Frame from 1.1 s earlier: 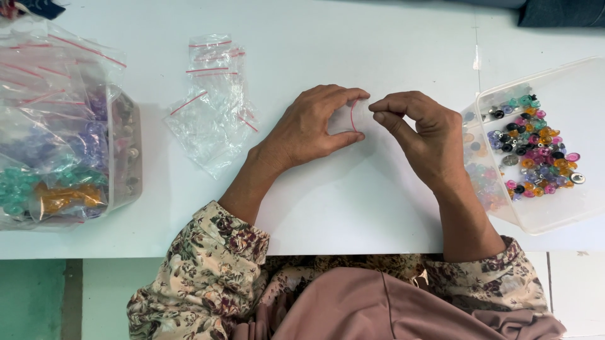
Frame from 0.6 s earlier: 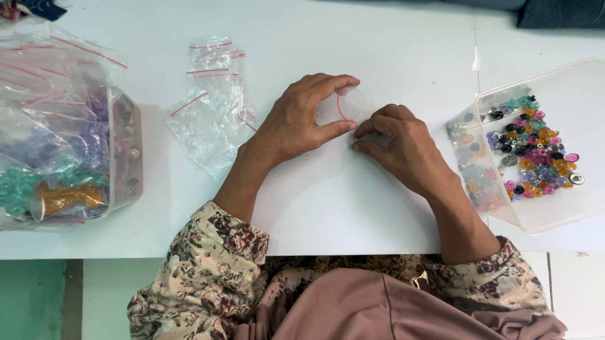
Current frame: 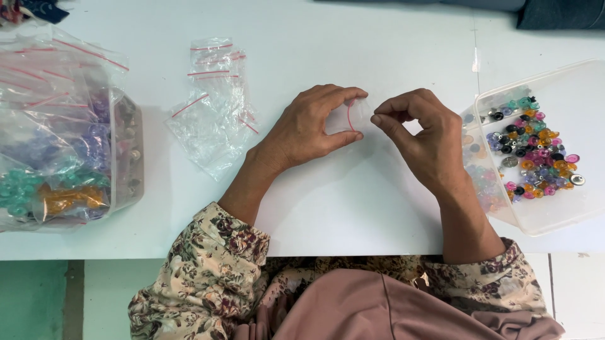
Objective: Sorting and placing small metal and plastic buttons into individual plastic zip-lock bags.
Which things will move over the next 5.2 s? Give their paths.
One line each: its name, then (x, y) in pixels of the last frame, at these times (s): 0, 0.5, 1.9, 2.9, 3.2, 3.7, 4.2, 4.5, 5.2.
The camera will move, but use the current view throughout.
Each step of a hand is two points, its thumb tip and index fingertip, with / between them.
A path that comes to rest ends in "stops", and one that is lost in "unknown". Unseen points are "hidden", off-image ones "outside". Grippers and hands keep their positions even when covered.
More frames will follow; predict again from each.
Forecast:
small clear zip-lock bag with red seal: (350, 115) (352, 104) (390, 76) (387, 86) (383, 93) (380, 100) (374, 106) stops
left hand: (360, 137)/(362, 94) (361, 120)/(377, 90) (367, 125)/(365, 114) (366, 112)/(359, 118) (365, 117)/(358, 117) (368, 126)/(358, 124) (373, 125)/(360, 121) (373, 134)/(363, 131) (367, 122)/(358, 122)
right hand: (375, 118)/(380, 113) (389, 103)/(390, 94) (379, 112)/(382, 115) (378, 108)/(378, 114) (368, 120)/(373, 115) (389, 98)/(390, 100) (368, 115)/(376, 113) (375, 113)/(380, 110) (371, 123)/(379, 121)

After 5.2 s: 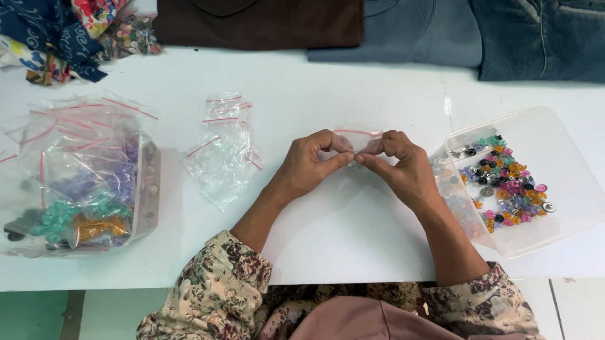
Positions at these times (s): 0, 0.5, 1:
right hand: (358, 158)/(364, 156) (362, 155)/(368, 157) (372, 148)/(373, 137)

